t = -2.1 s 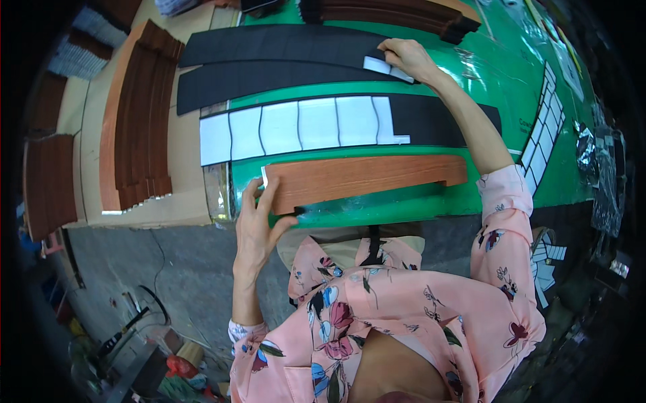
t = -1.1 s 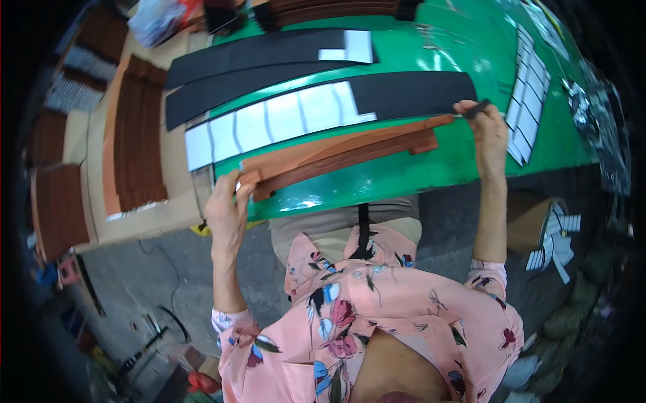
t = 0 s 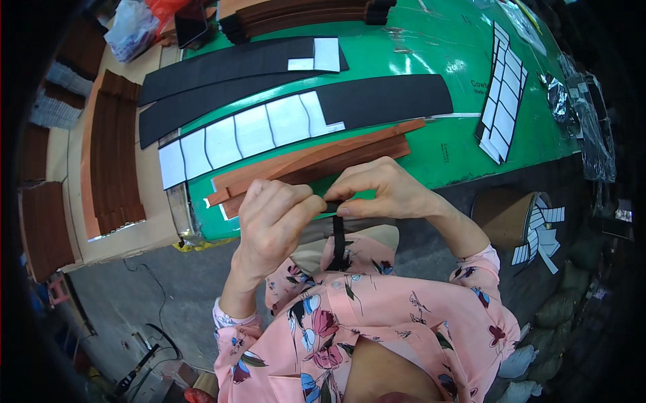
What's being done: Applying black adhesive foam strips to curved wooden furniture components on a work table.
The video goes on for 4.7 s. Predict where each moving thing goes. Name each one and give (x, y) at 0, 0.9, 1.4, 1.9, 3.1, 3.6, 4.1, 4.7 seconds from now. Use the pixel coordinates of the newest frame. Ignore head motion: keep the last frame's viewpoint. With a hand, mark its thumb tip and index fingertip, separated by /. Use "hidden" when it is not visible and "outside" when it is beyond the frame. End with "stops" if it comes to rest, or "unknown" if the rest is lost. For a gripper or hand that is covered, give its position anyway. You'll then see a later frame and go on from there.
small black foam strip: (332, 207) (417, 143) (408, 142) (407, 142) (409, 141) (406, 142) (413, 139) (415, 139)
left hand: (313, 212)/(314, 202) (399, 153)/(394, 139) (401, 154)/(399, 136) (401, 154)/(400, 135) (401, 151)/(399, 138) (398, 151)/(398, 137) (403, 152)/(402, 135) (393, 158)/(409, 138)
right hand: (344, 217)/(332, 201) (426, 147)/(424, 132) (421, 146)/(416, 132) unknown

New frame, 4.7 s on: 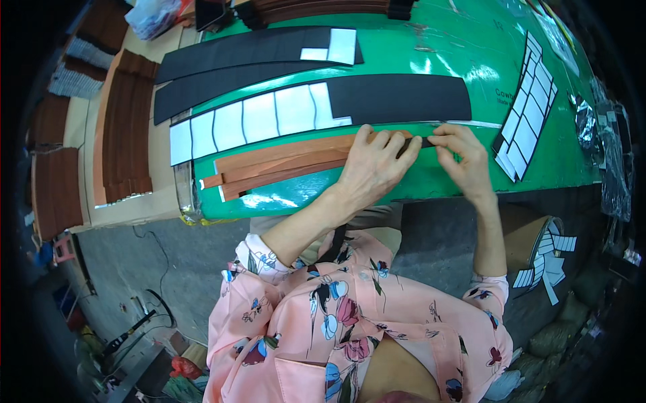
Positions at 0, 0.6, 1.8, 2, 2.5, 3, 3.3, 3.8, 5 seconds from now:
curved wooden panel: (315, 161) (298, 162) (287, 164) (285, 165) (284, 164) (284, 163) (286, 165) (305, 157) outside
small black foam strip: (422, 143) hidden (326, 153) (317, 154) (316, 154) (318, 153) (319, 155) (391, 143) hidden
small black foam strip: hidden (344, 112) (227, 181) (228, 180) (231, 180) (231, 181) (232, 180) (230, 180) hidden
left hand: (396, 161)/(415, 141) (222, 193)/(210, 181) (234, 188)/(225, 173) (237, 188)/(226, 173) (239, 189)/(227, 173) (239, 189)/(226, 173) (236, 186)/(221, 172) (229, 187)/(224, 177) (235, 4)/outside
right hand: (441, 146)/(435, 137) (353, 117)/(353, 108) (239, 187)/(227, 173) (239, 184)/(228, 172) (240, 186)/(228, 173) (239, 185)/(228, 174) (247, 184)/(234, 172) (259, 185)/(241, 171) outside

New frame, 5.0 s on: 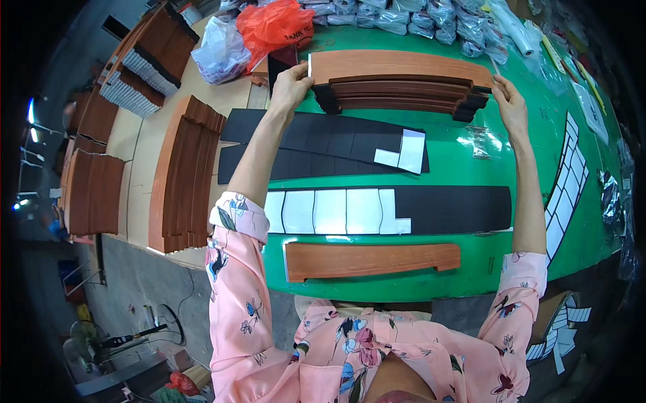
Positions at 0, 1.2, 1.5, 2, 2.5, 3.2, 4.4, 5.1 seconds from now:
curved wooden panel: (371, 258) (369, 255) (371, 258) (371, 262) (367, 262) (362, 261) (378, 268) (384, 266)
small black foam strip: hidden hidden hidden hidden (406, 206) (409, 214) (310, 271) (309, 271)
left hand: (312, 79)/(313, 66) (300, 277)/(288, 254) (297, 279)/(286, 258) (288, 271)/(279, 259) (293, 277)/(284, 265) (299, 273)/(287, 259) (304, 281)/(295, 267) (304, 281)/(294, 267)
right hand: (494, 86)/(495, 77) (457, 259)/(465, 242) (459, 258)/(466, 242) (463, 249)/(464, 238) (412, 212)/(412, 208) (406, 214)/(401, 212) (306, 283)/(297, 274) (304, 282)/(297, 274)

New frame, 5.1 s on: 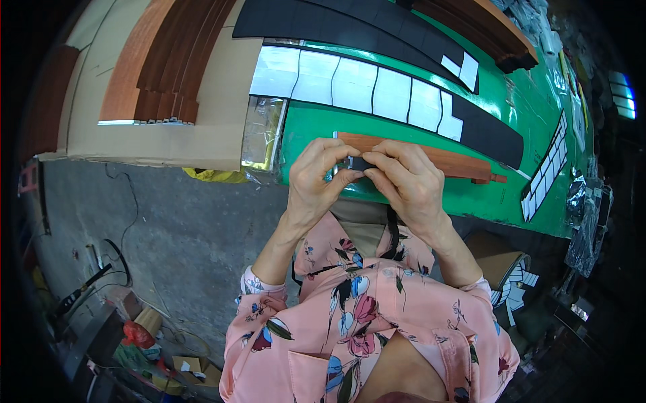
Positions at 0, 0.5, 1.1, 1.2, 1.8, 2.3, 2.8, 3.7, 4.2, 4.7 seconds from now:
curved wooden panel: (444, 169) (437, 165) (419, 163) (420, 165) (418, 169) (418, 169) (417, 168) (426, 171) (441, 173) (426, 166)
small black foam strip: (359, 163) (360, 163) (333, 162) (330, 165) (327, 174) (327, 174) (326, 162) (322, 163) (333, 161) (333, 163)
small black foam strip: hidden hidden hidden hidden hidden (493, 78) (508, 170) (489, 177) (496, 179) (498, 182)
left hand: (359, 174)/(354, 151) (345, 169)/(355, 156) (347, 170)/(350, 156) (351, 169)/(359, 143) (413, 84)/(421, 59) (415, 83)/(423, 59) (480, 184)/(487, 165) (480, 183)/(483, 171) (486, 184)/(488, 172) (462, 183)/(480, 170)
right hand: (372, 172)/(373, 158) (384, 178)/(380, 162) (476, 131)/(475, 121) (482, 105)/(480, 98) (442, 61)/(442, 57) (500, 75)/(488, 74) (510, 175)/(508, 165) (492, 184)/(498, 175) (497, 186)/(504, 177) (500, 186)/(499, 175)

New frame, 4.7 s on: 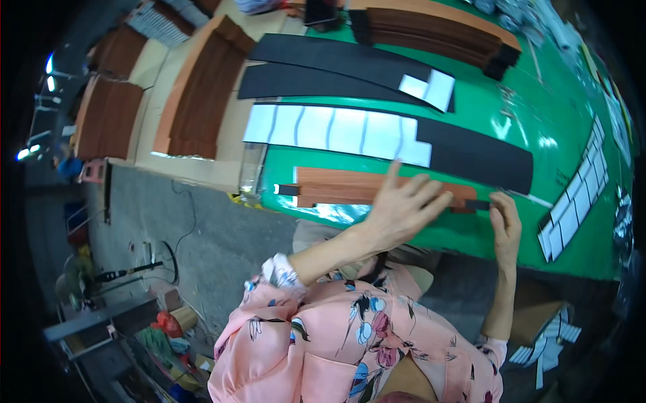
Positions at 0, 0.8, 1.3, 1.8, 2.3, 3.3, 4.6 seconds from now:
curved wooden panel: (373, 190) (391, 32) outside outside stops
curved wooden panel: (371, 178) (371, 178) (371, 178) (371, 178) (376, 188) (382, 203) (365, 204)
small black foam strip: hidden hidden hidden hidden hidden (424, 131) (299, 199)
left hand: (422, 207)/(436, 191) (304, 67)/(303, 50) (345, 0)/outside (310, 50)/(312, 33) (300, 211)/(297, 185) (336, 191)/(341, 163) (296, 208)/(291, 189)
right hand: (489, 211)/(488, 199) (528, 98)/(527, 88) (521, 39)/(522, 35) (535, 81)/(538, 69) (472, 208)/(481, 189) (430, 145)/(433, 136) (316, 206)/(314, 193)

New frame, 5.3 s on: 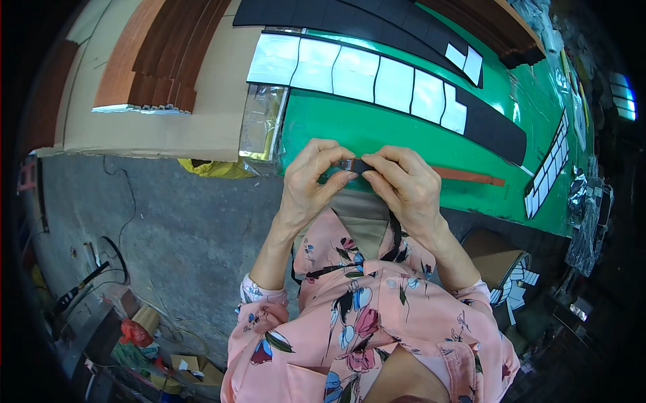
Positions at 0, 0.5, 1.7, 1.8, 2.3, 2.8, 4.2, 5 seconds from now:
curved wooden panel: (436, 172) (435, 171) (437, 173) (437, 173) (437, 173) (428, 172) (434, 171) (416, 171)
small black foam strip: (360, 166) (355, 165) (362, 168) (362, 168) (362, 168) (360, 168) (376, 167) (322, 170)
small black foam strip: hidden hidden hidden hidden (498, 84) (495, 184) stops
left hand: (352, 176)/(349, 156) (350, 178)/(347, 157) (423, 76)/(432, 54) (420, 77)/(429, 53) (422, 66)/(434, 46) (478, 188)/(484, 172) (478, 183)/(490, 178) (311, 157)/(307, 160)
right hand: (368, 175)/(370, 158) (366, 175)/(368, 157) (448, 54)/(451, 47) (447, 53)/(449, 48) (505, 83)/(491, 80) (498, 188)/(501, 179) (495, 188)/(503, 177) (495, 176)/(485, 172)

